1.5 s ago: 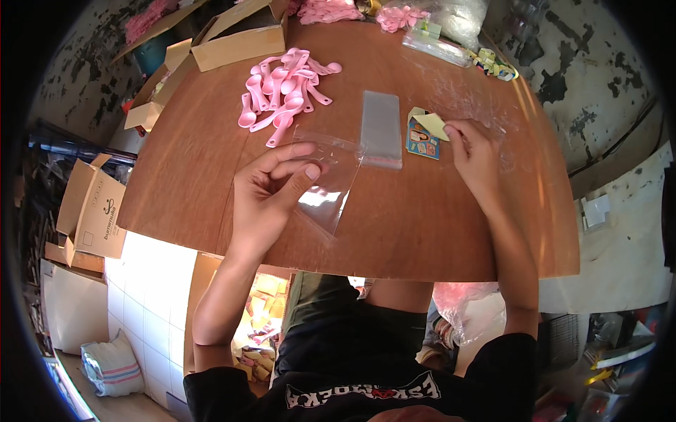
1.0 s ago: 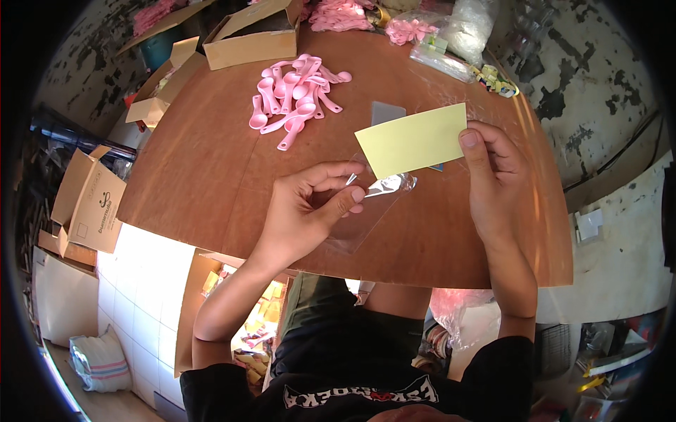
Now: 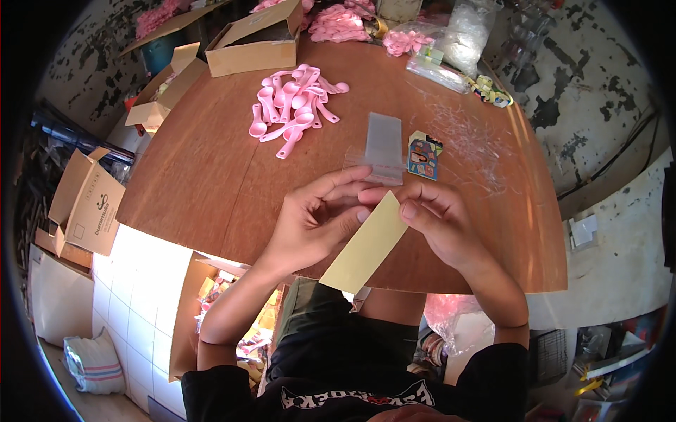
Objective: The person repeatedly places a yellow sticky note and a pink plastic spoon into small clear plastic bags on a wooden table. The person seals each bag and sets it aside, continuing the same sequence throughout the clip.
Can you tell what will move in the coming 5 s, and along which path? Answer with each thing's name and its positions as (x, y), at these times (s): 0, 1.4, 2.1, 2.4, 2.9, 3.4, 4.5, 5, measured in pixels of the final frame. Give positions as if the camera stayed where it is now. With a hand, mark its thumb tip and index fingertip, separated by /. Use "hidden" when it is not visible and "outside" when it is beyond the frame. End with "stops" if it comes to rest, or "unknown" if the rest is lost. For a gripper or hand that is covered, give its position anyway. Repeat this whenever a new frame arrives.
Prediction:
clear plastic bag: (364, 185) (372, 193) (283, 212) (297, 206) (369, 221) (384, 219) (371, 224) (344, 210)
yellow paper card: (365, 244) hidden (281, 237) (296, 232) (360, 238) (374, 241) hidden (331, 240)
pink plastic spoon: (289, 142) (289, 142) (285, 144) (340, 120) (424, 169) (407, 190) (370, 235) (338, 220)
left hand: (359, 210)/(369, 170) (370, 221)/(375, 183) (293, 227)/(282, 197) (308, 219)/(296, 188) (374, 237)/(371, 197) (389, 220)/(388, 203) (342, 240)/(358, 227) (313, 208)/(319, 173)
right hand: (400, 208)/(388, 207) (381, 228)/(369, 223) (295, 148)/(289, 138) (353, 109)/(346, 110) (452, 153)/(446, 154) (424, 179)/(440, 155) (397, 214)/(396, 207) (549, 171)/(541, 167)

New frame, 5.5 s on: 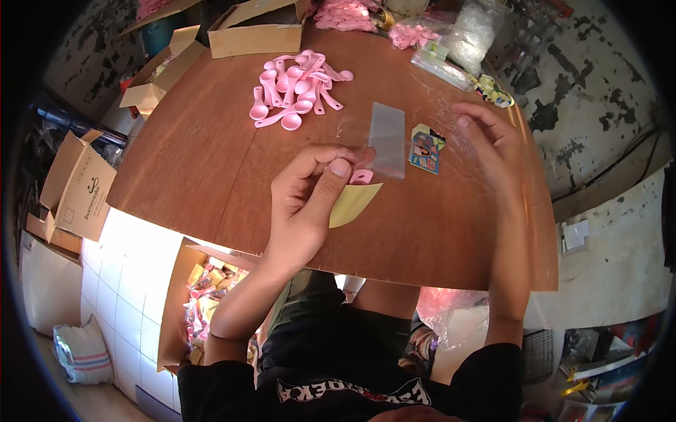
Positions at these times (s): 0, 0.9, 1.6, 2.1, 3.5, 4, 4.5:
clear plastic bag: (357, 179) (387, 176) (388, 193) (378, 197) (367, 222) (317, 289) hidden
yellow paper card: (353, 203) (383, 202) (386, 214) (375, 217) (366, 225) (311, 292) hidden
pink plastic spoon: (360, 178) (392, 179) (396, 182) (382, 185) (374, 193) (317, 273) hidden
left hand: (340, 162)/(356, 154) (389, 192)/(381, 156) (395, 197)/(389, 167) (360, 182)/(363, 176) (347, 197)/(352, 190) (298, 292)/(308, 267) (291, 314)/(299, 297)
right hand: (456, 121)/(453, 109) (499, 130)/(499, 132) (408, 182)/(400, 174) (400, 187)/(394, 175) (395, 212)/(389, 200) (380, 242)/(370, 221) (387, 191)/(397, 167)

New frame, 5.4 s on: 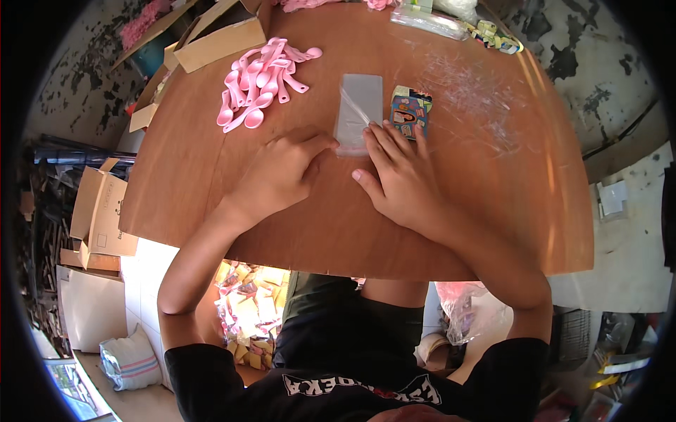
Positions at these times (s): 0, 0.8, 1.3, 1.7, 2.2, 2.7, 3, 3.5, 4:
clear plastic bag: (359, 116) (282, 174) (282, 168) (321, 190) (327, 190) (330, 171) (352, 174) (358, 182) (338, 172)
yellow paper card: (409, 112) (407, 112) (411, 117) (380, 129) (399, 147) (386, 213) (396, 217) (408, 225) (401, 187)
left hand: (318, 160)/(333, 146) (282, 183)/(279, 168) (271, 158)/(278, 152) (321, 186)/(323, 183) (330, 188)/(332, 186) (325, 164)/(295, 134) (330, 172)/(298, 167) (337, 173)/(301, 129) (345, 153)/(312, 104)
right hand: (360, 172)/(371, 135) (402, 137)/(397, 121) (421, 129)/(423, 127) (421, 116)/(414, 115) (420, 124)/(414, 128) (390, 169)/(382, 175) (396, 169)/(374, 171) (403, 171)/(387, 177) (409, 154)/(373, 152)

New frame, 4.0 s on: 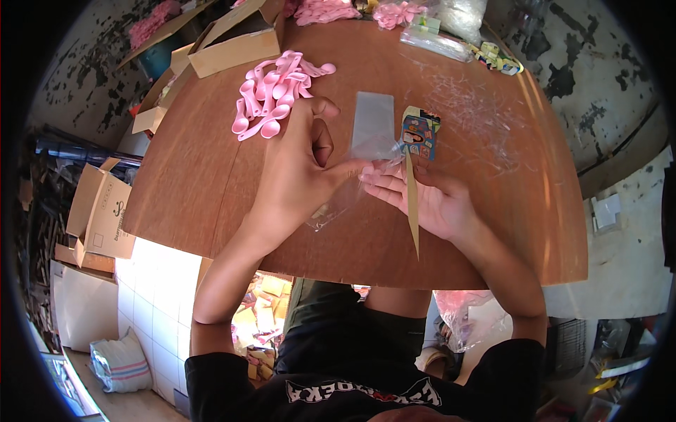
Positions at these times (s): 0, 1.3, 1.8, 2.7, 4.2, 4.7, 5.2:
clear plastic bag: (354, 185) (349, 185) (346, 188) (341, 186) (333, 165) (295, 186) (275, 198)
yellow paper card: (412, 200) (397, 129) (386, 147) (379, 156) (320, 190) (281, 215) (268, 228)
left hand: (364, 168)/(336, 120) (345, 171)/(338, 131) (342, 176)/(336, 129) (345, 181)/(339, 130) (337, 177)/(345, 131) (288, 201)/(283, 156) (276, 215)/(262, 169)
right hand: (422, 171)/(389, 168) (434, 137)/(422, 136) (427, 143)/(421, 136) (421, 149)/(418, 140) (409, 166)/(388, 129) (403, 174)/(386, 133) (386, 157)/(372, 120)

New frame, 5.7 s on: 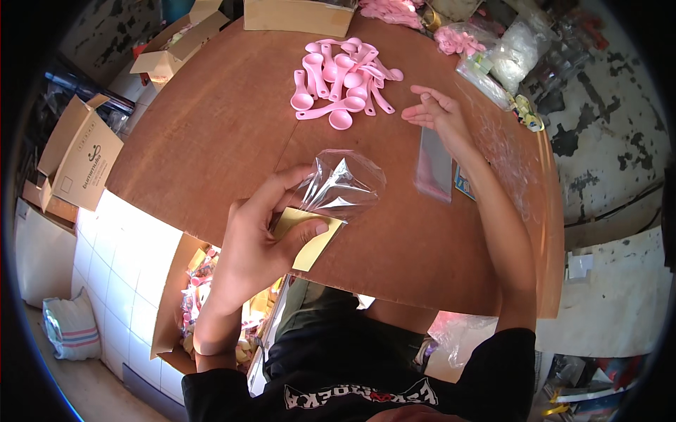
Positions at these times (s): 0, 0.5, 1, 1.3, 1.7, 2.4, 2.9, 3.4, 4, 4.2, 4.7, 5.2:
clear plastic bag: (327, 206) (322, 194) (347, 187) (370, 192) (406, 202) (424, 206) (439, 211) (451, 204) (484, 206) (463, 268) (472, 258) (483, 266)
yellow paper card: (308, 237) (305, 228) (332, 221) (354, 221) (392, 226) (404, 232) (417, 232) (434, 231) (486, 226) (444, 295) (461, 279) (471, 297)
pink plastic spoon: (381, 100) (376, 94) (393, 97) (429, 121) (498, 203) (498, 201) (516, 183) (499, 204) (499, 222) (475, 263) (483, 272) (492, 281)
left hand: (321, 229)/(309, 171) (321, 212)/(305, 158) (350, 202)/(343, 145) (373, 202)/(378, 146) (409, 214)/(421, 159) (430, 202)/(427, 195) (439, 214)/(436, 205) (457, 216)/(452, 196) (467, 220)/(470, 163) (470, 220)/(474, 193) (471, 239)/(482, 216) (466, 243)/(480, 213)
right hand: (422, 96)/(412, 91) (390, 105)/(387, 94) (408, 116)/(402, 104) (443, 115)/(443, 104) (513, 162)/(500, 152) (510, 174)/(497, 164) (541, 158)/(532, 144) (506, 173)/(508, 165) (512, 208)/(516, 193) (500, 225)/(501, 213) (497, 233)/(511, 220) (603, 203)/(605, 200)

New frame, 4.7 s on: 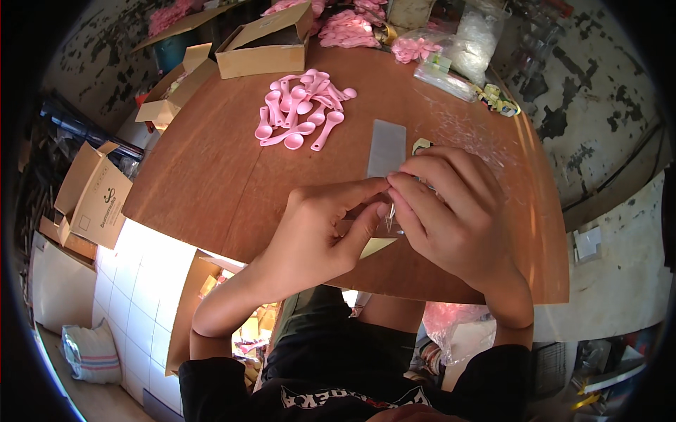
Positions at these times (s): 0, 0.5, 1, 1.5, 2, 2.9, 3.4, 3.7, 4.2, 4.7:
clear plastic bag: (382, 225) (382, 226) (365, 200) (381, 211) (390, 203) (386, 228) (383, 229) (376, 226) (230, 297) hidden
yellow paper card: (375, 246) (375, 257) (358, 217) (379, 230) (386, 229) (383, 240) (381, 237) (375, 234) (229, 300) hidden
pink plastic spoon: (362, 224) (359, 228) (357, 197) (368, 199) (377, 200) (374, 203) (370, 202) (365, 198) hidden hidden
clear adhesive backing strip: hidden (517, 145) (453, 144) hidden hidden hidden hidden hidden hidden hidden
left hand: (379, 208)/(389, 186) (354, 205)/(361, 177) (355, 177)/(361, 158) (366, 200)/(372, 178) (372, 197)/(379, 187) (362, 201)/(373, 193) (368, 214)/(372, 196) (365, 224)/(368, 192) (227, 313)/(226, 287) (366, 249)/(366, 236)
right hand: (407, 198)/(408, 180) (544, 141)/(543, 136) (461, 161)/(458, 147) (390, 207)/(387, 198) (409, 202)/(404, 194) (418, 211)/(412, 205) (418, 220)/(411, 208) (396, 229)/(401, 203) (407, 210)/(397, 177) (391, 294)/(375, 196)

